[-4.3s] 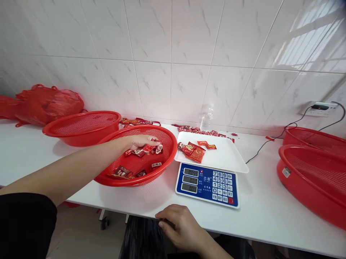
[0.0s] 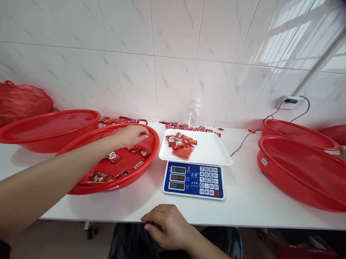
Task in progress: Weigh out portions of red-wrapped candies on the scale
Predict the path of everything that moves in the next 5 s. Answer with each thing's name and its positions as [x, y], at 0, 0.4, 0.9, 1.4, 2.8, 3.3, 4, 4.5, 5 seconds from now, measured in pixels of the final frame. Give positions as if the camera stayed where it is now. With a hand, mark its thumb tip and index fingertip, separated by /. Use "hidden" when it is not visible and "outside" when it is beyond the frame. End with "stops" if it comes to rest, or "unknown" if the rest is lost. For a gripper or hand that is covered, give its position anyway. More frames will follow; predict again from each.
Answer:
small red and yellow candy: [191, 142] [191, 142] [196, 142] [188, 123] [131, 162] [131, 162] hidden hidden hidden
left hand: [147, 137]/[146, 138] [187, 142]/[186, 140] [197, 146]/[197, 144] [189, 128]/[192, 122] [122, 153]/[116, 153] [127, 156]/[123, 157] [122, 159]/[121, 145] [158, 193]/[164, 190] [158, 185]/[163, 184]
right hand: [147, 229]/[141, 223] [146, 229]/[139, 222] [148, 228]/[141, 220] [148, 227]/[141, 221] [146, 234]/[138, 230] [147, 233]/[138, 230] [163, 190]/[157, 179] [165, 152]/[167, 138] [170, 142]/[173, 142]

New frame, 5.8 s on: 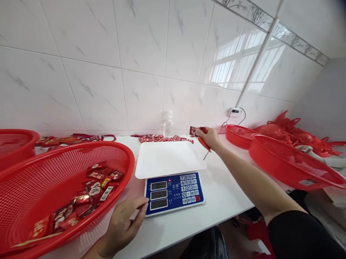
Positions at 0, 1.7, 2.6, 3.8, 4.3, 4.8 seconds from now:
left hand: [144, 207]/[148, 203] [63, 241]/[77, 209] outside/[82, 227] [102, 188]/[105, 186] [98, 218]/[107, 181] [94, 229]/[116, 192]
right hand: [200, 129]/[203, 135] outside outside outside stops

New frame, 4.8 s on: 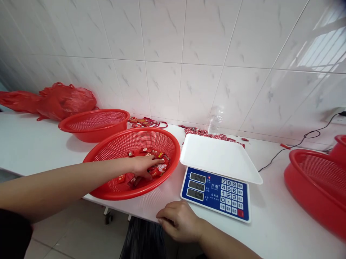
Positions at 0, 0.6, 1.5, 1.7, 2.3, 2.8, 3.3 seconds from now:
handful of red-wrapped candies: [156, 167] [164, 132] [206, 150] stops
left hand: [150, 180]/[164, 161] [170, 136]/[170, 132] [211, 156]/[205, 139] [218, 151]/[210, 137] [225, 154]/[219, 146] [222, 148]/[217, 144] [171, 139]/[170, 135]
right hand: [162, 223]/[157, 221] [162, 222]/[157, 220] [162, 218]/[156, 214] [163, 217]/[157, 213] [164, 217]/[159, 214] stops

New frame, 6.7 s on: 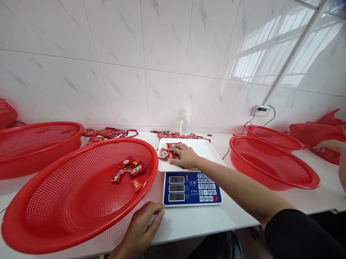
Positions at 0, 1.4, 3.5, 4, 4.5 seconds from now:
red plastic mesh basket: [85, 193] [85, 193] [99, 191] [76, 167] [140, 129]
handful of red-wrapped candies: [173, 153] [252, 155] hidden hidden [254, 164]
small pile of red-wrapped candies: [131, 170] [131, 170] [131, 170] [112, 161] [154, 142]
left hand: [162, 215]/[166, 211] [164, 206]/[163, 204] [35, 239]/[36, 236] outside [108, 146]/[104, 145]
right hand: [169, 161]/[169, 150] [252, 141]/[253, 140] unknown

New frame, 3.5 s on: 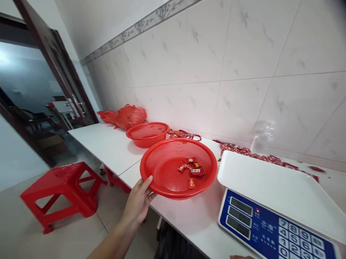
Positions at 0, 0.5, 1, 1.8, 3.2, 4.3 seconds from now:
red plastic mesh basket: [178, 168] [175, 148] [212, 131] [267, 120] [155, 160] [157, 145]
small pile of red-wrapped candies: [192, 169] [185, 151] [221, 146] [254, 163] [257, 175] [257, 175]
left hand: [153, 177]/[153, 176] [150, 157]/[149, 155] [190, 140]/[187, 138] [223, 147]/[221, 146] [129, 165]/[130, 161] [161, 165]/[159, 165]

